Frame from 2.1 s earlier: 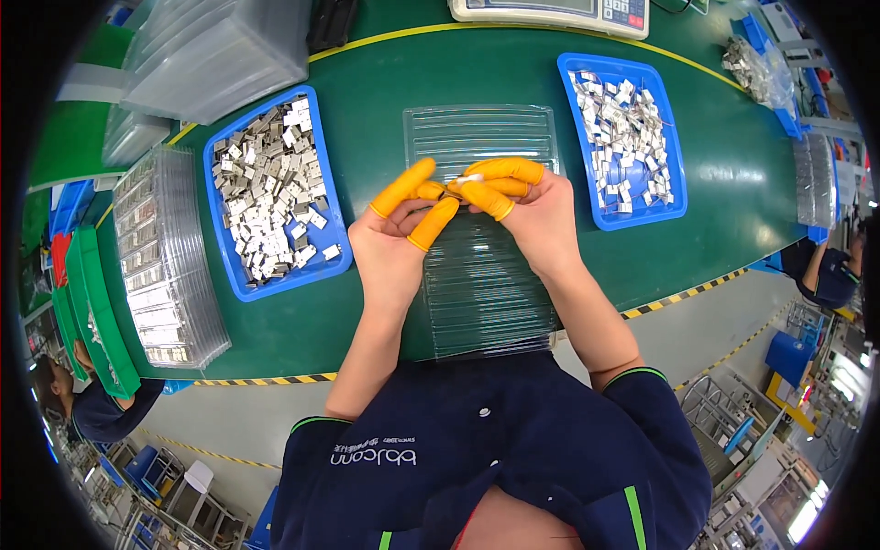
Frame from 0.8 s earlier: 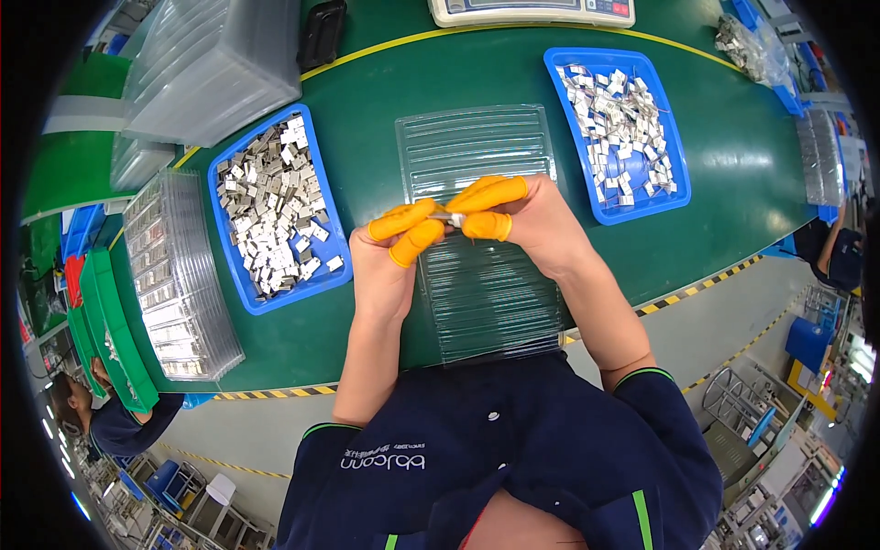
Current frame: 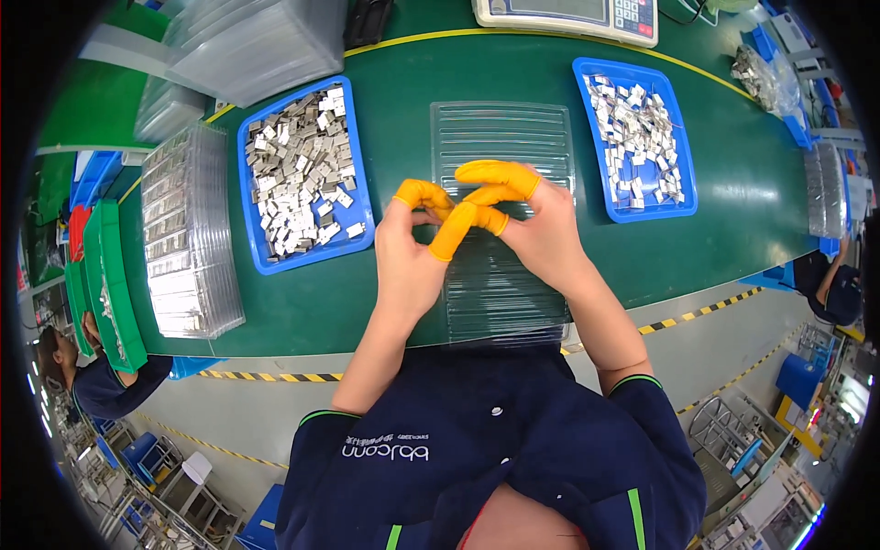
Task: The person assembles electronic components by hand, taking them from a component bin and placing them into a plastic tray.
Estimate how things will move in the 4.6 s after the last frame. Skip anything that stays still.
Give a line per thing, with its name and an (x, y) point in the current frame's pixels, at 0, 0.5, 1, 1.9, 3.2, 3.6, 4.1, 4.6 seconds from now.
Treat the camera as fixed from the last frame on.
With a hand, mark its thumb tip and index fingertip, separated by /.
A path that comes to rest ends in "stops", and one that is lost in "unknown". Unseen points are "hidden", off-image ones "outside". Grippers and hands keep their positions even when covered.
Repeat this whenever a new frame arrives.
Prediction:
small metal connector shell: (468, 161) (467, 145) (466, 131) (414, 129) (417, 115) stops
left hand: (464, 210)/(446, 200) (443, 210)/(438, 206) (492, 292)/(489, 233) (487, 297)/(480, 237) (457, 268)/(450, 216) (306, 169)/(286, 162) (330, 167)/(324, 157) (406, 179)/(408, 163)
right hand: (473, 217)/(471, 174) (490, 204)/(487, 177) (492, 140)/(490, 124) (459, 128)/(436, 120) (559, 113)/(550, 94) (628, 133)/(640, 125) (636, 130)/(644, 126) (642, 112)/(644, 113)

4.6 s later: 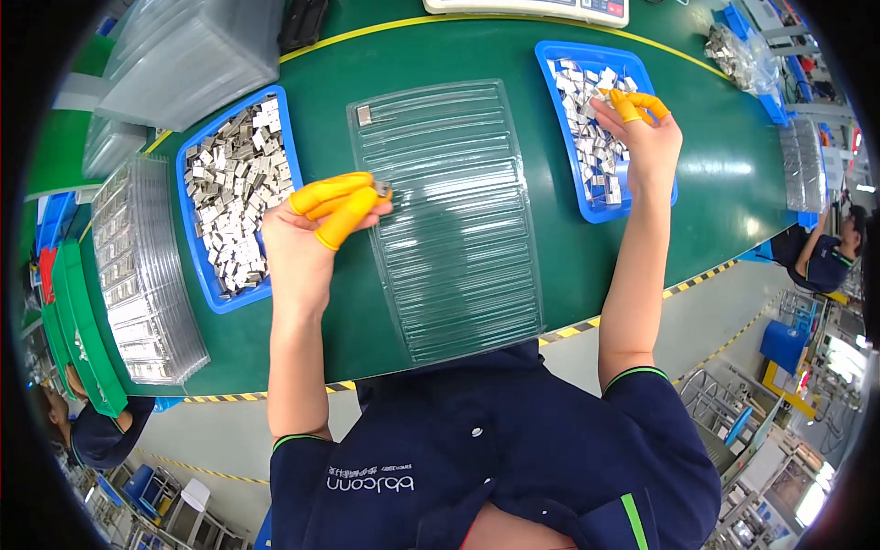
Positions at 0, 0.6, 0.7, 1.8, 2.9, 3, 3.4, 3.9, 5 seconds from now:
small metal connector shell: (381, 188) (385, 185) (383, 186) (397, 226) hidden hidden (371, 114) stops
white connector insert with wires: (606, 96) (568, 75) (514, 87) (409, 226) hidden hidden hidden hidden hidden
left hand: (354, 193)/(355, 173) (374, 203)/(371, 180) (375, 204)/(372, 181) (379, 236)/(385, 213) (437, 300)/(437, 268) (436, 300)/(436, 267) (270, 218)/(264, 194) (283, 204)/(274, 197) (361, 195)/(361, 170)
right hand: (619, 97)/(621, 97) (563, 100)/(564, 80) (524, 106)/(523, 84) (408, 226)/(395, 206) (406, 111)/(409, 99) (398, 114)/(398, 98) (597, 117)/(604, 97) (612, 110)/(622, 101) (429, 173)/(419, 151)

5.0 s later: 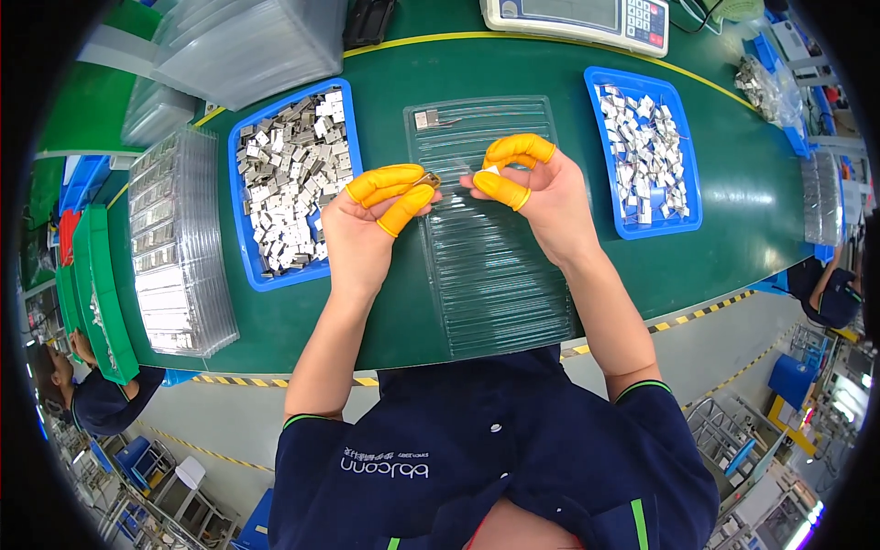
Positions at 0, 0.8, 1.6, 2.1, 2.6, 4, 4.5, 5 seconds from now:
small metal connector shell: (428, 179) (450, 197) (462, 227) (449, 147) (448, 118) hidden (446, 116) (446, 116)
white connector insert with wires: (491, 170) (468, 197) (471, 230) hidden hidden hidden hidden hidden
left hand: (420, 193)/(420, 169) (434, 210)/(431, 188) (453, 235)/(456, 215) (427, 191)/(424, 169) (454, 220)/(468, 196) (292, 241)/(286, 222) (295, 237)/(288, 218) (326, 211)/(314, 194)
right hand: (486, 179)/(477, 158) (472, 201)/(470, 180) (464, 238)/(460, 219) (465, 160)/(462, 142) (479, 125)/(465, 108) (456, 142)/(447, 122) (531, 121)/(524, 96) (636, 160)/(642, 145)

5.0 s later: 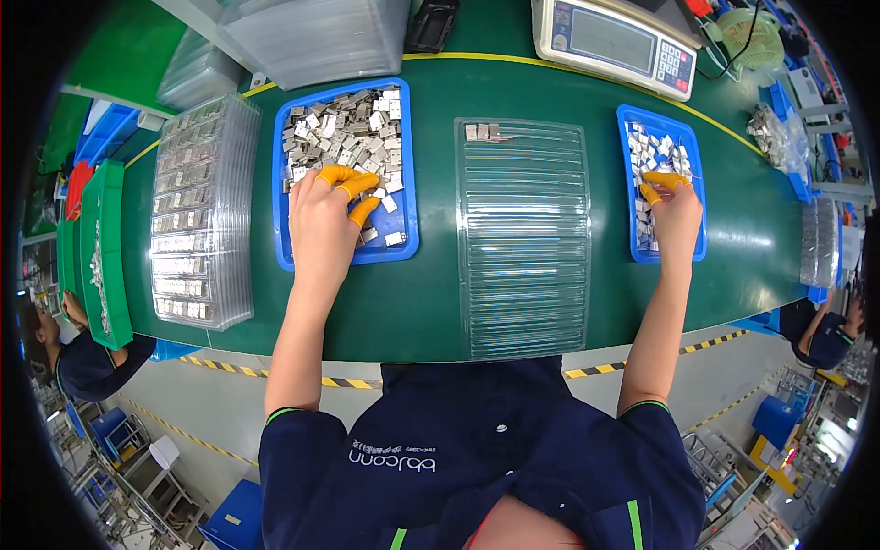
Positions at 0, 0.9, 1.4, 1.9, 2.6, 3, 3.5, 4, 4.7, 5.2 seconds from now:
small metal connector shell: hidden (442, 191) (465, 200) (457, 198) (473, 198) (482, 204) (491, 206) (492, 207) (496, 215) (504, 253)
white connector insert with wires: hidden hidden hidden hidden (654, 158) (496, 202) (506, 200) (507, 207) (505, 210) (512, 258)
left hand: (365, 201)/(357, 183) (433, 181)/(440, 165) (455, 196)/(458, 178) (447, 196)/(444, 174) (463, 203)/(460, 178) (476, 213)/(473, 192) (480, 218)/(476, 196) (480, 217)/(478, 198) (485, 225)/(484, 207) (493, 256)/(496, 239)
right hand: (653, 194)/(659, 181) (660, 197)/(673, 180) (654, 192)/(660, 177) (673, 190)/(676, 186) (653, 169)/(659, 155) (509, 208)/(504, 189) (516, 213)/(515, 193) (521, 215)/(519, 197) (519, 229)/(516, 212) (511, 268)/(499, 231)

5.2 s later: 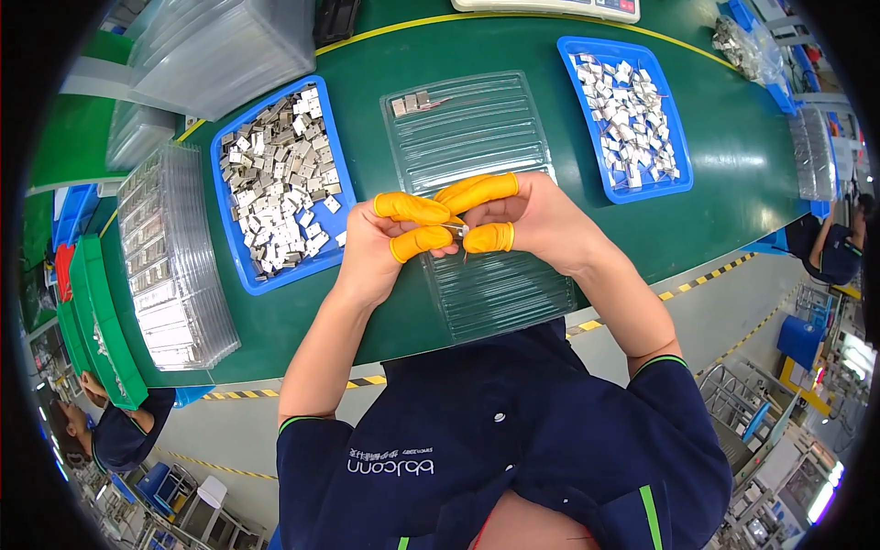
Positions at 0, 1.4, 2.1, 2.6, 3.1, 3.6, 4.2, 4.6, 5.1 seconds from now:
small metal connector shell: (452, 228) (428, 96) stops
left hand: (443, 234)/(444, 214) (459, 204)/(421, 130) (513, 279)/(510, 170) (523, 312)/(506, 150) (519, 247)/(502, 154) (503, 227)/(485, 158) (505, 228)/(486, 167) (424, 196)/(408, 160) (411, 192)/(390, 158)
right hand: (462, 243)/(444, 205) (431, 260)/(420, 211) (483, 299)/(464, 260) (476, 323)/(465, 270) (470, 319)/(455, 239) (464, 307)/(445, 232) (463, 300)/(443, 221) (477, 281)/(460, 198) (458, 336)/(422, 289)

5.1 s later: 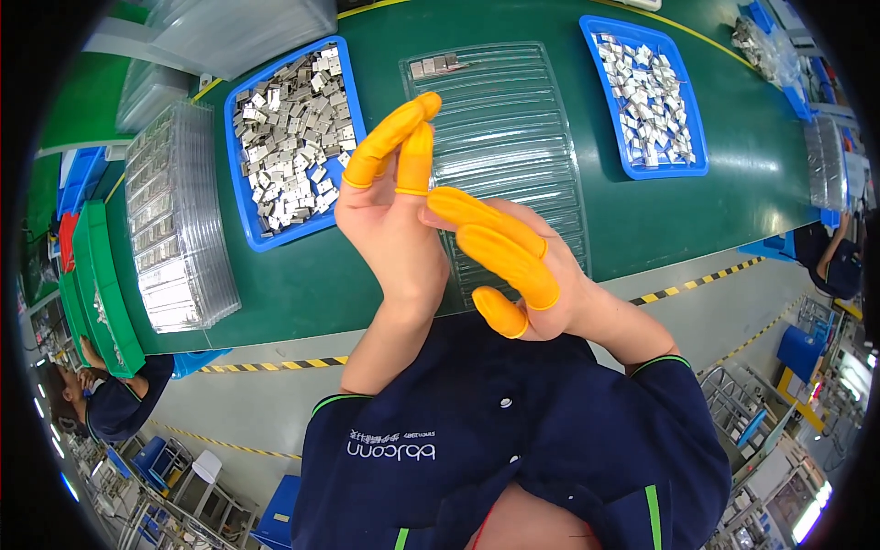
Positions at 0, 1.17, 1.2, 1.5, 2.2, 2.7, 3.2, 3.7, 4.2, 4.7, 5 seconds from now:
white connector insert with wires: hidden hidden hidden hidden hidden hidden (660, 100) (670, 101) (638, 48) (537, 57) (500, 79)
left hand: (431, 142)/(412, 107) (346, 154)/(338, 116) (340, 155)/(342, 114) (368, 156)/(391, 140) (404, 166)/(386, 180) (401, 163)/(347, 131) (413, 190)/(358, 153) (330, 136)/(311, 127) (302, 132)/(298, 121) (255, 121)/(258, 101) (327, 128)/(308, 106)
right hand: (469, 298)/(436, 240) (483, 270)/(498, 173) (490, 253)/(511, 162) (607, 159)/(630, 111) (667, 139)/(676, 113) (655, 125)/(667, 111) (660, 113)/(673, 101) (671, 114)/(669, 95) (642, 58)/(639, 40) (552, 63)/(543, 46) (517, 83)/(516, 65)

